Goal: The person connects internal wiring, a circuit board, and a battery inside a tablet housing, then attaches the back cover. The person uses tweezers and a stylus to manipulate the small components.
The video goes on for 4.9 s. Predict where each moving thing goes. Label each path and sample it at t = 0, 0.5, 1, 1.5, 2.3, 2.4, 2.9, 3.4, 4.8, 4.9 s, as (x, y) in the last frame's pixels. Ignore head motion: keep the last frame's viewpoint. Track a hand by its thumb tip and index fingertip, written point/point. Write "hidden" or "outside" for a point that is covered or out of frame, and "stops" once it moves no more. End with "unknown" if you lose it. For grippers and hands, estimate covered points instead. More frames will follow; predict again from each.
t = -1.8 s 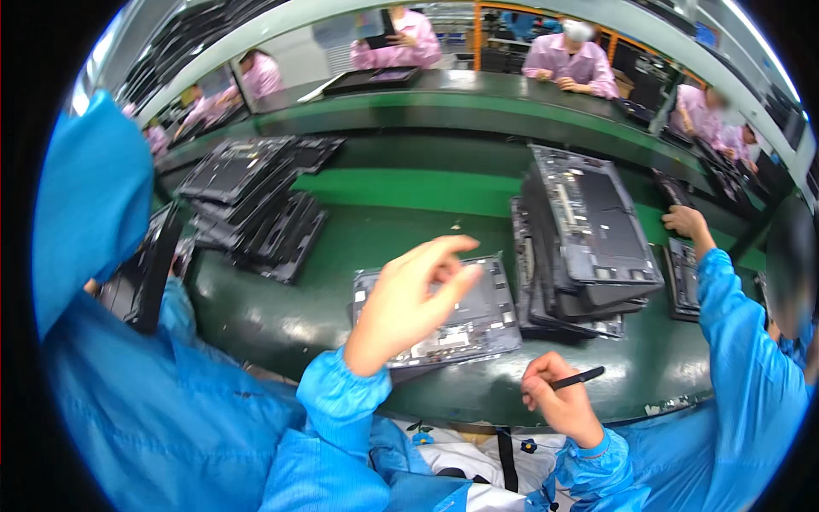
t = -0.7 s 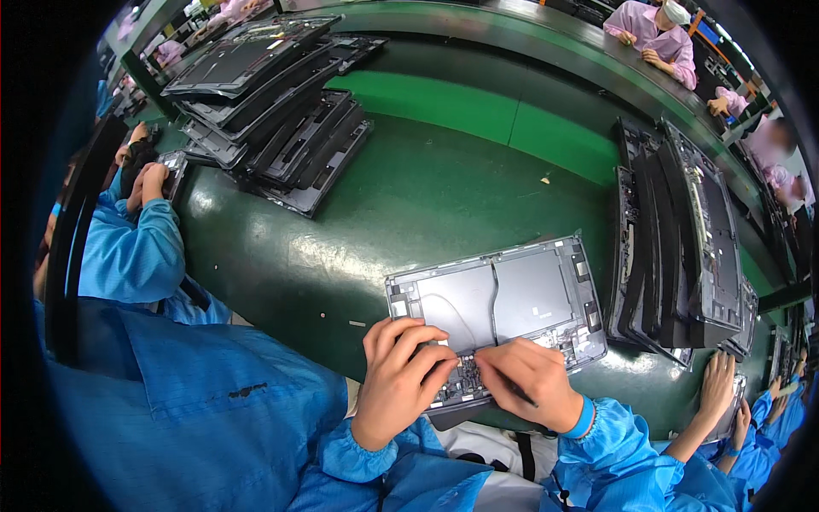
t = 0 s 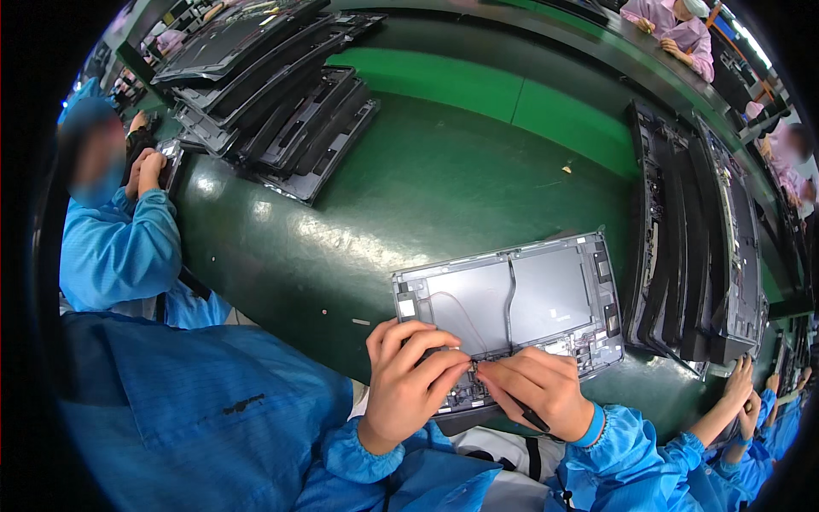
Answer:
black tweezers: (527, 412) (532, 397) (540, 389) (538, 389) (536, 382) (535, 380) (478, 313) (491, 324) (483, 306) (485, 304)
left hand: (461, 370)/(460, 362) (465, 359)/(460, 348) (442, 395)/(428, 371) (437, 391)/(433, 369) (439, 390)/(432, 365) (437, 385)/(432, 364) (424, 352)/(418, 338) (421, 343)/(416, 332) (405, 333)/(408, 319) (405, 327)/(406, 318)
right hand: (489, 382)/(486, 367) (499, 374)/(500, 365) (502, 368)/(502, 364) (501, 367)/(501, 363) (498, 365)/(499, 360) (498, 366)/(498, 361) (452, 298)/(450, 285) (466, 303)/(454, 291) (465, 294)/(463, 292) (468, 294)/(465, 292)

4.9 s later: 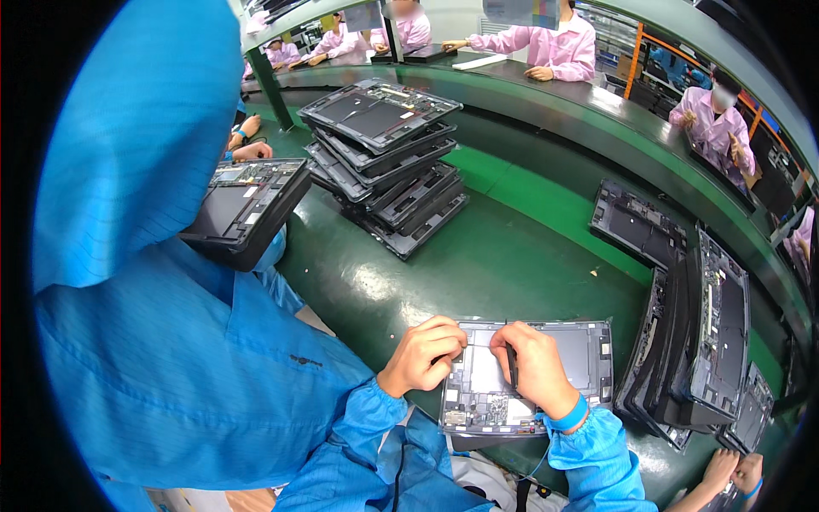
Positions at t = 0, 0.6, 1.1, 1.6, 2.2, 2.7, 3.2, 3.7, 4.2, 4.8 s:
black tweezers: (511, 358) (508, 339) (506, 330) (504, 332) (501, 371) (491, 410) (502, 408) (504, 404) (499, 406) (499, 410)
left hand: (447, 363)/(450, 355) (450, 363)/(454, 355) (450, 365)/(456, 358) (449, 364)/(455, 357) (464, 380)/(474, 346) (455, 373)/(473, 347) (464, 392)/(478, 367) (461, 397)/(475, 373) (462, 395)/(474, 374) (455, 407)/(469, 385)
right hand: (500, 349)/(499, 346) (497, 333)/(493, 321) (482, 338)/(479, 334) (481, 343)/(482, 336) (481, 359)/(483, 353) (479, 388)/(479, 378) (482, 390)/(485, 381) (477, 388)/(480, 384) (477, 389)/(479, 383) (479, 395)/(480, 391)

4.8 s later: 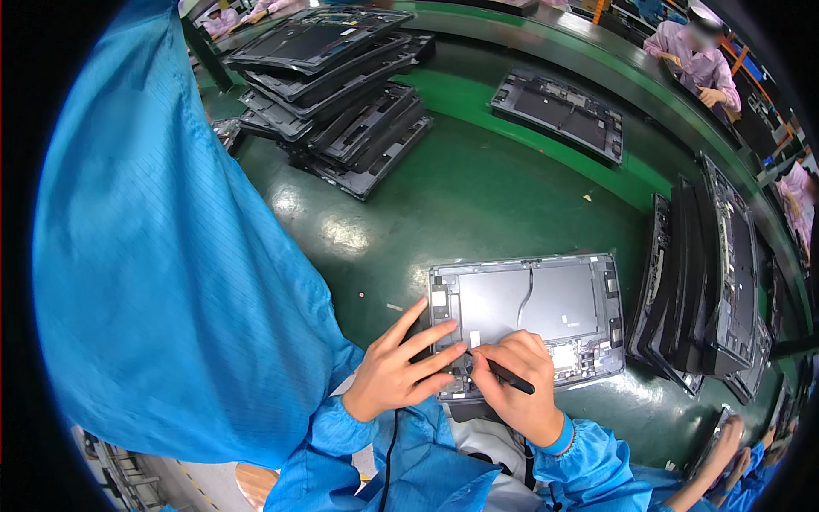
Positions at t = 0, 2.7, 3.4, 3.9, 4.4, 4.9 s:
black tweezers: (505, 374) hidden hidden (587, 335) (596, 336) hidden
grey tablet housing: (527, 326) hidden (587, 108) stops
grey tablet housing: (558, 114) (487, 84) (512, 111) (538, 212) (518, 221) (514, 221)
left hand: (452, 376)/(463, 349) (428, 59)/(409, 44) (460, 125)/(456, 130) (479, 277)/(482, 260) (484, 251)/(465, 203) (484, 145)/(473, 144)
right hand: (478, 359)/(479, 355) (752, 332)/(755, 318) (530, 350)/(513, 338) (570, 317)/(545, 320) (589, 316)/(567, 317) (571, 318)/(550, 315)

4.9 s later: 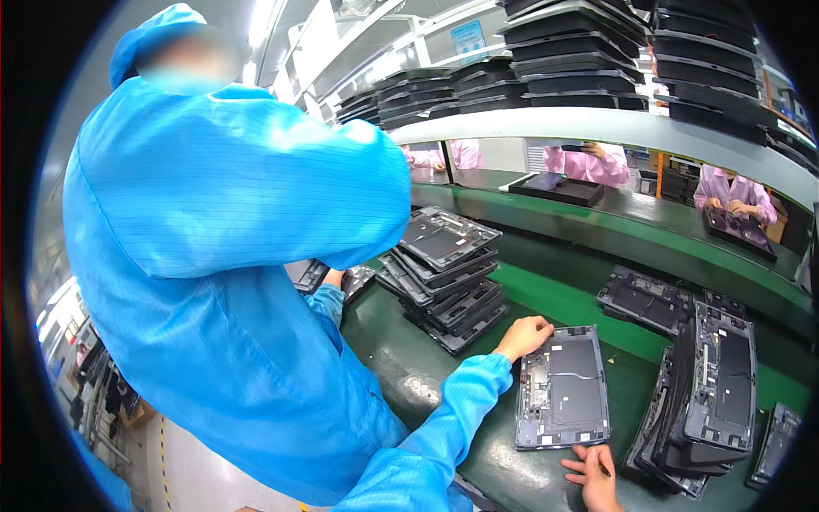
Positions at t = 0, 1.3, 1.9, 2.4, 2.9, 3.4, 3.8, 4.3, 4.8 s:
black tweezers: hidden (520, 476) (534, 466) (543, 471) (502, 445) (510, 441) (526, 422) (502, 419) (505, 417)
grey tablet housing: (563, 387) (529, 427) (529, 429) (527, 434) (529, 437) (529, 437) (528, 437) (523, 434) (523, 433)
left hand: (548, 331)/(542, 331) (492, 453)/(490, 449) (486, 449)/(483, 439) (464, 484)/(459, 475) (468, 445)/(466, 432) stops
right hand: (593, 452)/(579, 453) (505, 466)/(505, 456) (515, 458)/(517, 452) (521, 467)/(520, 458) (497, 438)/(490, 424) (501, 428)/(497, 419) (498, 410)/(497, 389) (480, 427)/(479, 422) (484, 427)/(487, 421)

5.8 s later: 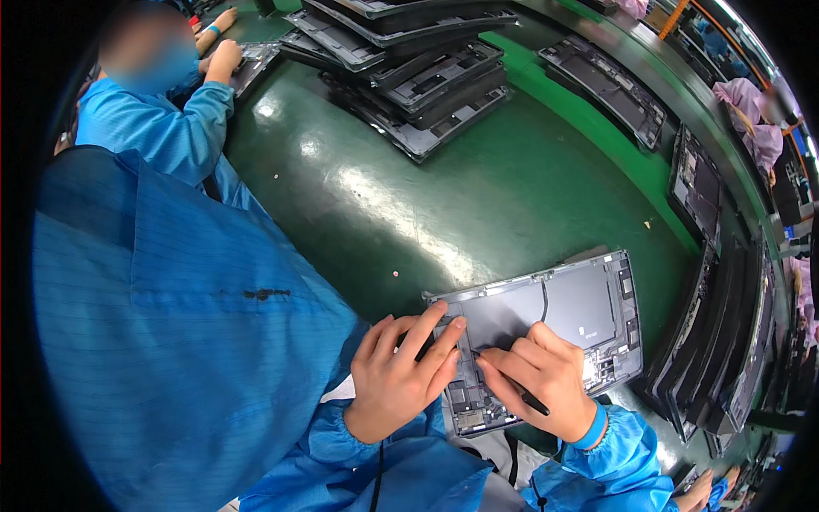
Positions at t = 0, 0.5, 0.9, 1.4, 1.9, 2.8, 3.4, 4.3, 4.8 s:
black tweezers: (522, 392) (523, 397) (535, 378) (531, 386) (530, 383) (526, 385) (551, 388) (547, 393) (499, 314)
left hand: (449, 352)/(462, 323) (454, 349)/(463, 317) (459, 386)/(479, 352) (448, 385)/(472, 360) (453, 383)/(474, 359) (455, 393)/(472, 364) (454, 404)/(472, 380) (444, 390)/(462, 365) (442, 344)/(447, 323)
right hand: (488, 367)/(487, 356) (493, 374)/(494, 369) (498, 367)/(500, 364) (492, 375)/(492, 370) (494, 375)/(492, 368) (492, 378)/(494, 377) (520, 374)/(520, 372) (526, 371)/(527, 371) (470, 322)/(469, 311)

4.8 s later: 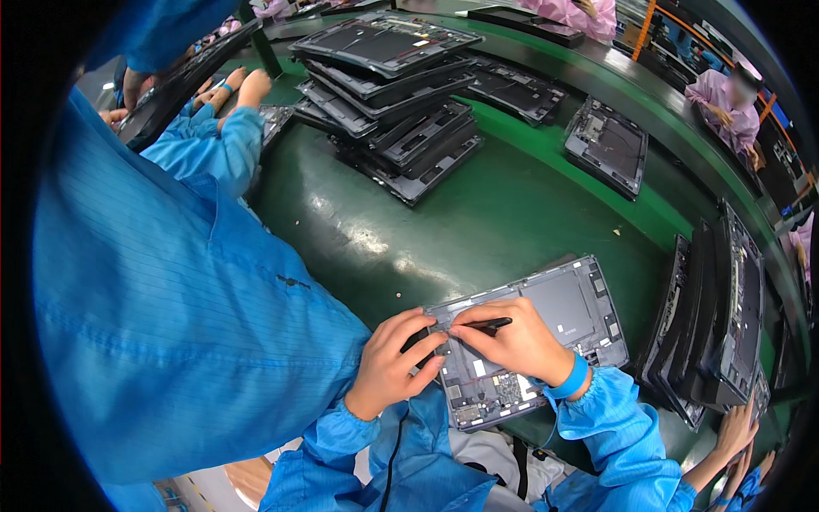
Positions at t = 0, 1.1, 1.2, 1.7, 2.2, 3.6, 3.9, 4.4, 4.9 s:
black tweezers: (484, 324) (489, 358) (492, 359) (513, 395) (538, 395) (565, 389) (550, 395) (552, 396) (558, 392)
grey tablet housing: (527, 340) (522, 342) (522, 342) (523, 343) (526, 340) (525, 342) (523, 340) (531, 339) (535, 291)
left hand: (439, 358)/(441, 338) (441, 359)/(453, 332) (446, 361)/(455, 332) (450, 369)/(459, 339) (457, 404)/(470, 372) (463, 400)/(466, 383) (460, 401)/(465, 383) (462, 376)/(469, 355) (516, 252)/(499, 260)
right hand: (459, 332)/(457, 324) (466, 345)/(465, 339) (469, 348)/(469, 343) (484, 374)/(483, 368) (503, 384)/(502, 378) (526, 378)/(525, 371) (519, 379)/(516, 373) (518, 380)/(520, 375) (536, 368)/(542, 366)

